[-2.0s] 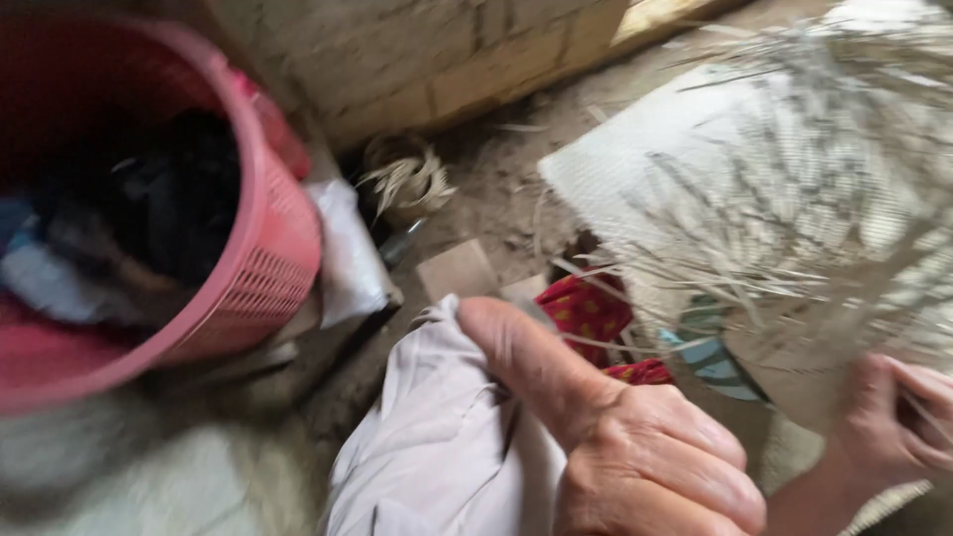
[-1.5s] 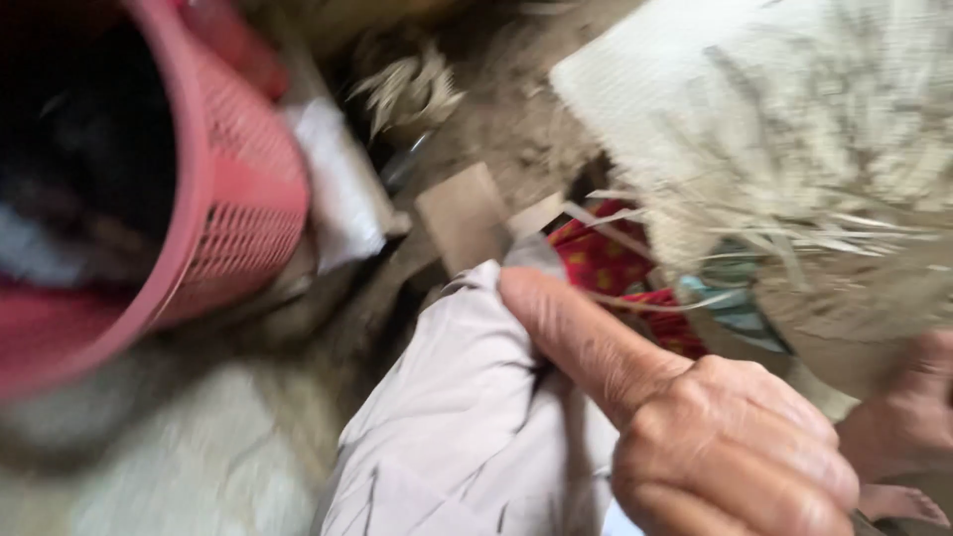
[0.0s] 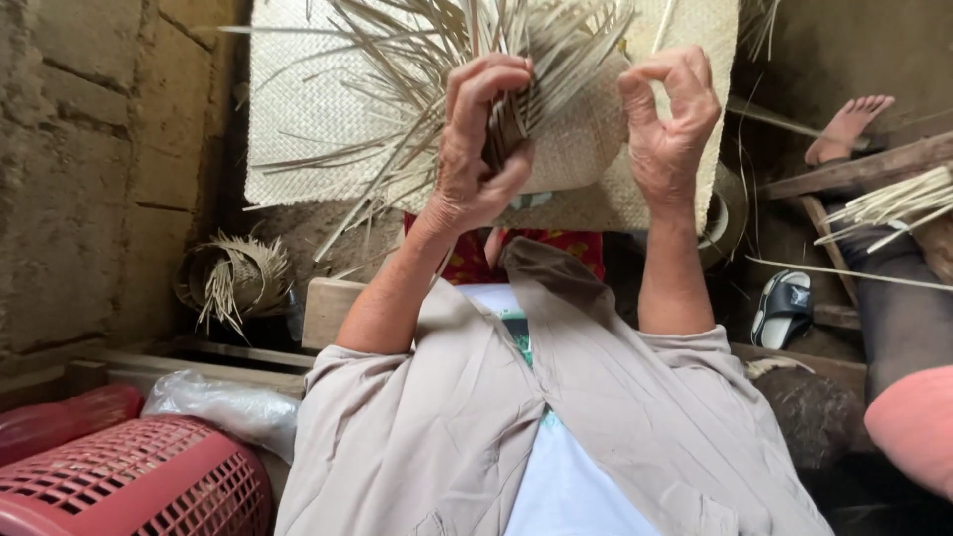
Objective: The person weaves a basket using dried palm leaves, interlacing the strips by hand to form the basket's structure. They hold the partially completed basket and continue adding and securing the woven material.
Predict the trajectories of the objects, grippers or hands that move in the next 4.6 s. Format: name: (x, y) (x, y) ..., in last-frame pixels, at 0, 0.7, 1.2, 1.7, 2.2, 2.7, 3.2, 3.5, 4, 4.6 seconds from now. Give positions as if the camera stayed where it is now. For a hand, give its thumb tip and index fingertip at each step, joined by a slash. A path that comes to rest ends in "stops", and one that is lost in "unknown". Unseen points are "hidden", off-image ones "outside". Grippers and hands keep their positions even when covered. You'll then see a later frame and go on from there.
partly woven palm-leaf basket: (543, 116) (547, 126) (552, 132) (548, 141) (550, 147) (558, 144) (549, 134) (553, 133) stops
left hand: (511, 150)/(519, 81) (523, 155)/(524, 93) (532, 152)/(528, 95) (529, 149)/(530, 105) (519, 157)/(526, 116) (535, 169)/(546, 147) (529, 170)/(541, 129) (517, 150)/(535, 120) (530, 166)/(536, 128) (546, 150)/(552, 152)
right hand: (626, 79)/(625, 83) (568, 161)/(573, 47) (579, 180)/(612, 116) (571, 171)/(578, 178) (911, 265)/(901, 275) (615, 118)/(592, 80) (558, 162)/(567, 157) (593, 134)/(592, 130) (568, 152)/(577, 152) (574, 177)/(567, 165)

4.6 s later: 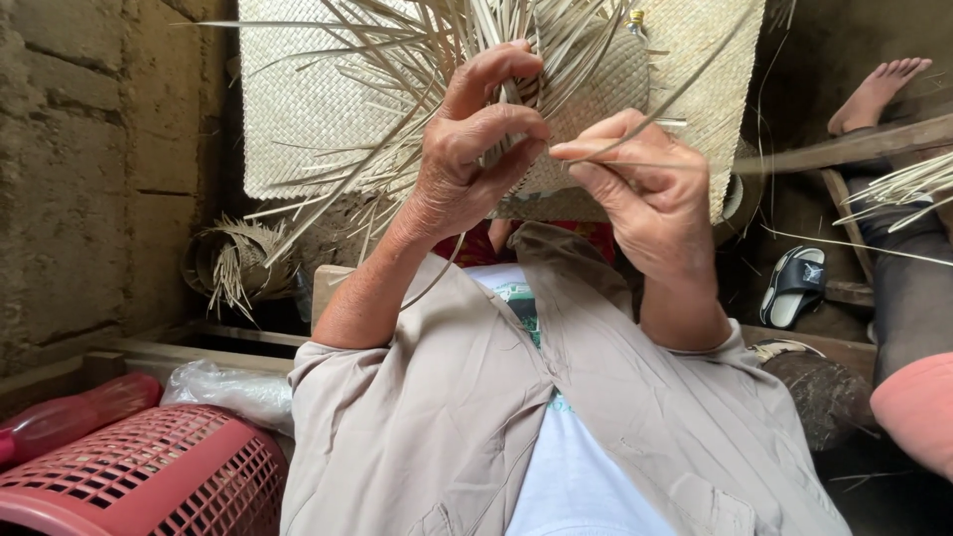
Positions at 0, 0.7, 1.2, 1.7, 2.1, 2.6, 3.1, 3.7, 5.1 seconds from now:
partly woven palm-leaf basket: (551, 104) (537, 131) (531, 117) (539, 116) (542, 113) (543, 113) (535, 109) (542, 99) (533, 108)
left hand: (539, 128)/(546, 131) (526, 124)/(528, 98) (512, 99)/(509, 101) (515, 139)/(523, 110) (536, 129)/(531, 110) (534, 124)/(526, 114) (519, 86)/(526, 82) (520, 123)/(526, 89) (512, 84)/(519, 75)
right hand: (570, 159)/(562, 146) (513, 103)/(506, 88) (552, 104)/(566, 115) (581, 119)/(588, 67) (549, 129)/(552, 116) (524, 51)/(538, 54) (534, 118)/(544, 108) (565, 126)/(578, 43) (542, 91)/(541, 64)

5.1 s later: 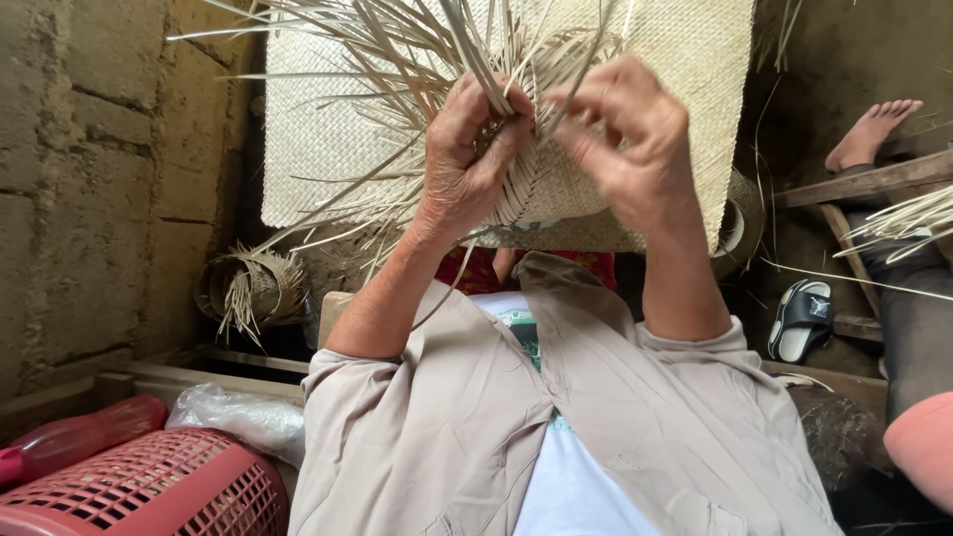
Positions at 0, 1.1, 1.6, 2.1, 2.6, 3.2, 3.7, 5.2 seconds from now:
left hand: (522, 120)/(528, 112) (549, 145)/(551, 135) (533, 129)/(531, 110) (531, 108)/(532, 101) (541, 131)/(540, 101) (546, 128)/(547, 116) (533, 114)/(528, 98) (545, 114)/(550, 107)
right hand: (549, 127)/(548, 103) (572, 135)/(576, 132) (525, 97)/(532, 87) (579, 99)/(591, 117) (631, 70)/(616, 55) (582, 84)/(587, 86) (514, 68)/(521, 63) (584, 82)/(587, 79)

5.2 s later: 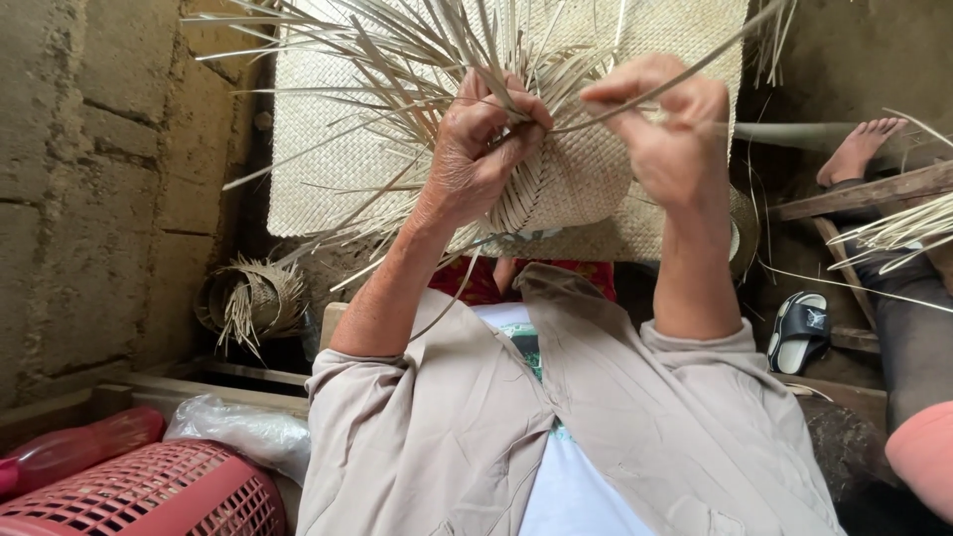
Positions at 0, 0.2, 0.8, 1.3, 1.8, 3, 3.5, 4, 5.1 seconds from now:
left hand: (543, 130)/(548, 123) (539, 127)/(539, 121) (519, 107)/(521, 104) (532, 131)/(526, 114) (544, 123)/(536, 104) (520, 85)/(506, 75) (524, 106)/(516, 84) (539, 105)/(525, 87) (526, 100)/(529, 97)
right hand: (580, 99)/(583, 97) (532, 60)/(549, 55) (537, 108)/(553, 119) (585, 88)/(572, 89) (550, 101)/(556, 98) (526, 110)/(533, 109) (581, 78)/(595, 99) (548, 87)/(553, 82) (579, 54)/(591, 57)

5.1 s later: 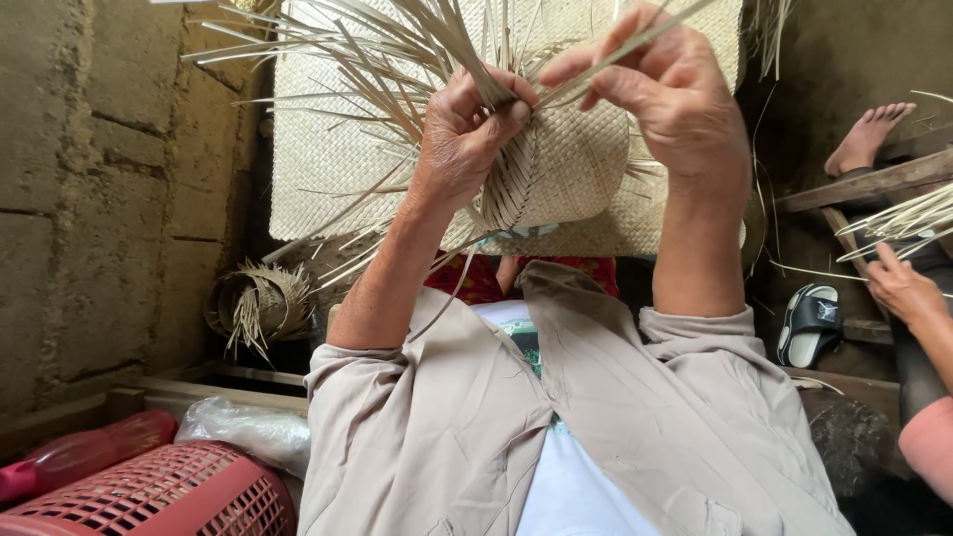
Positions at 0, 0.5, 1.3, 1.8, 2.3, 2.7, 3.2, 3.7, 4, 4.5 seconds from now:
left hand: (530, 106)/(533, 103) (527, 108)/(508, 45) (521, 84)/(509, 75) (536, 105)/(525, 73) (524, 95)/(524, 91) (512, 80)/(505, 78) (506, 81)/(501, 71) (419, 115)/(407, 45) (429, 166)/(432, 133) (457, 139)/(456, 157)
right hand: (582, 59)/(594, 62) (478, 57)/(489, 51) (561, 69)/(573, 79) (545, 79)/(553, 78) (531, 23)/(541, 21) (546, 22)/outside (563, 73)/(569, 87) (652, 119)/(643, 137) (654, 133)/(602, 150) (624, 81)/(608, 85)

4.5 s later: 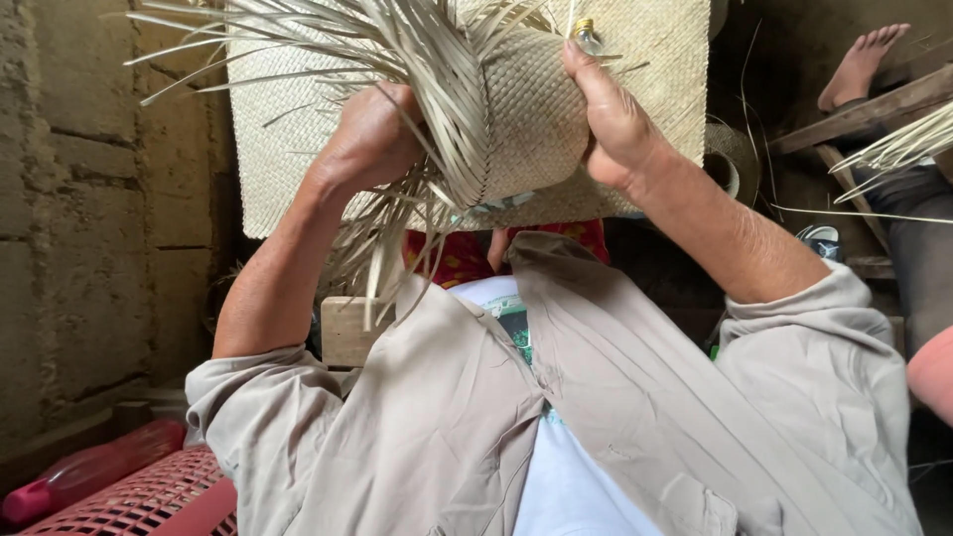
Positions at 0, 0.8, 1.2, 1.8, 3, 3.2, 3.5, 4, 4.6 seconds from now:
partly woven palm-leaf basket: (499, 116) (480, 93) (481, 95) (428, 95) (413, 125) (413, 127) (413, 128) (407, 139) (444, 124)
left hand: (410, 126)/(411, 146) (416, 127)/(410, 115) (341, 143)/(323, 129) (479, 284)/(496, 268) (426, 173)/(446, 166) (432, 165)/(444, 161) (433, 157)/(446, 146) (428, 131)/(425, 134) (436, 156)/(432, 144)
right hand: (571, 44)/(561, 48) (560, 115)/(554, 65) (555, 119)/(581, 68) (517, 58)/(513, 22) (472, 184)/(469, 180) (487, 168)/(485, 170) (457, 82)/(469, 80) (455, 110)/(449, 111) (533, 89)/(546, 94)

